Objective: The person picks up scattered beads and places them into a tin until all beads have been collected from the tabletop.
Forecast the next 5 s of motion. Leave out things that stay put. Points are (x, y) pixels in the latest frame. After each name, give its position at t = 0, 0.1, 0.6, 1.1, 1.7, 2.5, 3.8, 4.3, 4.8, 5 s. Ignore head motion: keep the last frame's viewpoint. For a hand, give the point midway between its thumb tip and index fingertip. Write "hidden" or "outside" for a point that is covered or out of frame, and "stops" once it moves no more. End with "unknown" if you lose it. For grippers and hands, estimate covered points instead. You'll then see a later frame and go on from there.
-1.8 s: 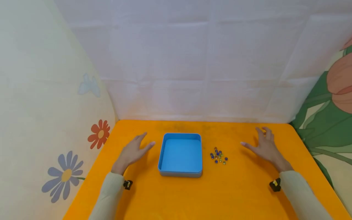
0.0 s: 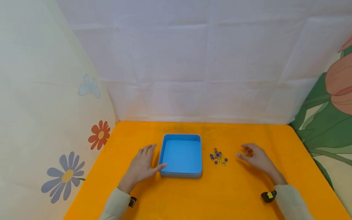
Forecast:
left hand: (155, 154) (156, 154) (159, 157) (161, 158) (163, 158) (165, 159) unknown
right hand: (233, 151) (232, 152) (228, 155) (224, 156) (222, 160) stops

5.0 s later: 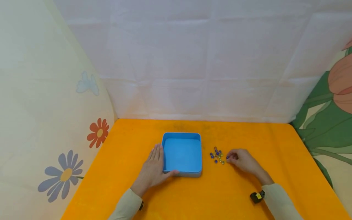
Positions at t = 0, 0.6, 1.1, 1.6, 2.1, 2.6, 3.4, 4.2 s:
dark blue bead: (227, 158) (225, 156) (221, 154) (217, 152) (214, 151) (210, 148) (203, 145) (195, 142)
right hand: (220, 160) (218, 158) (215, 156) (211, 154) (208, 152) (204, 150) (196, 147) (188, 145)

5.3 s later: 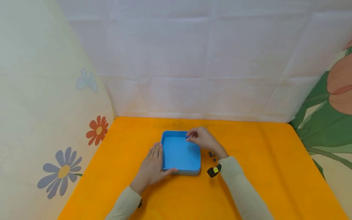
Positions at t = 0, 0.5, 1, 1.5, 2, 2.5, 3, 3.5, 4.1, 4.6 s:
dark blue bead: (187, 137) (185, 136) (181, 136) (177, 136) (175, 136) (174, 137) (174, 138) (172, 142) stops
right hand: (180, 139) (178, 138) (175, 137) (171, 137) (169, 138) (167, 139) (167, 139) (169, 138) (173, 137) (178, 137)

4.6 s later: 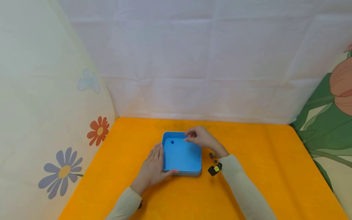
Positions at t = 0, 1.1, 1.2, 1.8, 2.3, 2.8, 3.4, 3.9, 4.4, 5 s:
right hand: (179, 138) (201, 151) (202, 151) (210, 158) (215, 162) stops

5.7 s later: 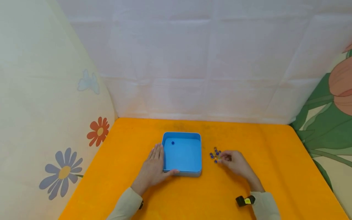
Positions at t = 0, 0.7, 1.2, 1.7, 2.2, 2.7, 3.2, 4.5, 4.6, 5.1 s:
clear greenish bead: (218, 158) (211, 154) (207, 150) (203, 147) (197, 145) (191, 143) (186, 140) (181, 138) stops
right hand: (212, 160) (205, 156) (201, 152) (196, 148) (190, 146) (184, 144) (179, 142) (174, 139) stops

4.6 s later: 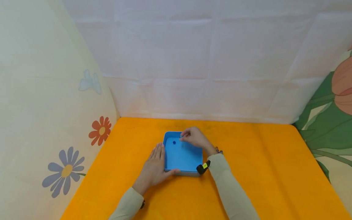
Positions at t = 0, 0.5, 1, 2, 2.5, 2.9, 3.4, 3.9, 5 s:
right hand: (174, 138) (174, 138) (173, 139) (175, 137) (177, 135) (182, 136) (186, 139) (196, 143) (214, 158)

